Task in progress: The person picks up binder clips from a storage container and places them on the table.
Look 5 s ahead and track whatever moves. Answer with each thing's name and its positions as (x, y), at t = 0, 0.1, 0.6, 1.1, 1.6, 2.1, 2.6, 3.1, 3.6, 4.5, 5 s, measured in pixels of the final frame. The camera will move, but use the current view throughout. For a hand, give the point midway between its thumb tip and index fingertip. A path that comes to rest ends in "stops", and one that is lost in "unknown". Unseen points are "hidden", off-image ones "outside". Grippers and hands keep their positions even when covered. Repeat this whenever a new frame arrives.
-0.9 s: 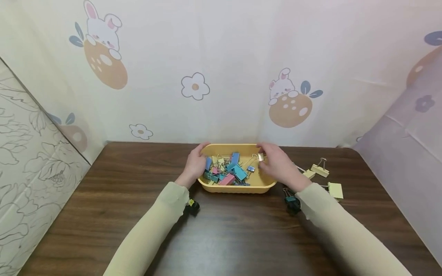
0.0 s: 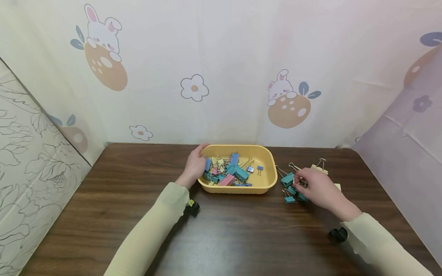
small blue binder clip: (260, 168) (260, 168) (260, 168) (260, 168) hidden hidden hidden (261, 168) (287, 172) (291, 191) (291, 195)
right hand: (304, 185) (305, 188) (306, 178) (271, 169) (264, 171) (268, 174) (266, 175) (266, 170) (292, 173) (296, 187) (277, 164)

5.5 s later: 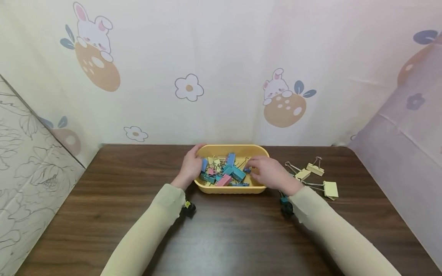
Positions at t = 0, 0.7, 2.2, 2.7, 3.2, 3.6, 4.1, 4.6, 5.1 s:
small shiny blue binder clip: (247, 170) (250, 175) (285, 172) (314, 188) (318, 195) stops
right hand: (255, 173) (257, 178) (292, 174) (325, 193) (320, 187) (287, 170) (252, 177) (248, 177) (249, 170)

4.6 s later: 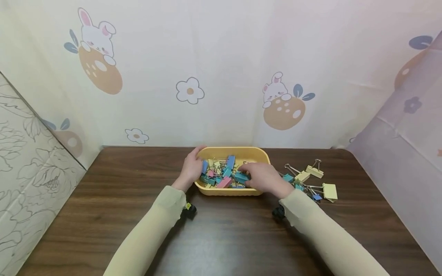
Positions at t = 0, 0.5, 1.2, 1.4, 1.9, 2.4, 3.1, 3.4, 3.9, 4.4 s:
large teal binder clip: (241, 177) (244, 173) (267, 167) (289, 171) (312, 204) (309, 207) hidden hidden hidden hidden
right hand: (248, 179) (249, 172) (274, 165) (296, 170) (316, 204) (311, 202) (255, 180) (246, 186) stops

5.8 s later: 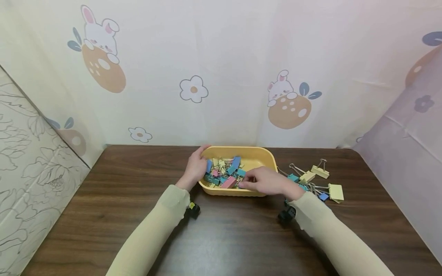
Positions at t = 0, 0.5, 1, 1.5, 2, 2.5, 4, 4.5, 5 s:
large blue binder clip: (242, 186) (244, 186) (255, 181) (301, 211) (302, 225) stops
tiny blue binder clip: hidden hidden hidden (255, 180) (255, 180) (255, 180) (250, 182) (247, 186) (261, 186)
right hand: (251, 188) (253, 187) (264, 183) (312, 212) (311, 228) (298, 200) (256, 186) (257, 191) (268, 191)

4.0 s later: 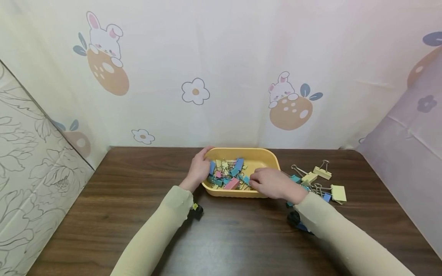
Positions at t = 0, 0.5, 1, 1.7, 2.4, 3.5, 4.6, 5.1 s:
tiny blue binder clip: (252, 182) (249, 186) (263, 187) (307, 205) stops
medium teal binder clip: (247, 180) (247, 180) (247, 180) (247, 180) (247, 180) (252, 181) (306, 184) (320, 194)
right hand: (258, 187) (259, 192) (269, 192) (314, 207) (280, 185) (257, 186) (311, 187) (322, 197)

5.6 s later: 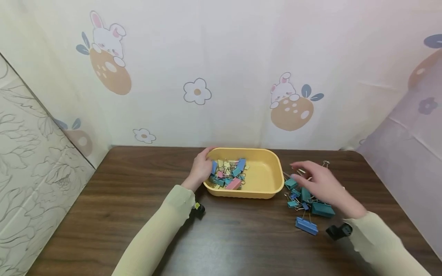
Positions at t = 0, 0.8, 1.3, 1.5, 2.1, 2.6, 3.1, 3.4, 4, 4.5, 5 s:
left hand: (220, 152) (217, 151) (215, 151) (215, 151) (224, 158) (224, 160) (227, 163) (233, 167) (231, 169) (230, 176) (228, 176)
right hand: (299, 174) (279, 160) (275, 157) (275, 156) (275, 155) (280, 161) stops

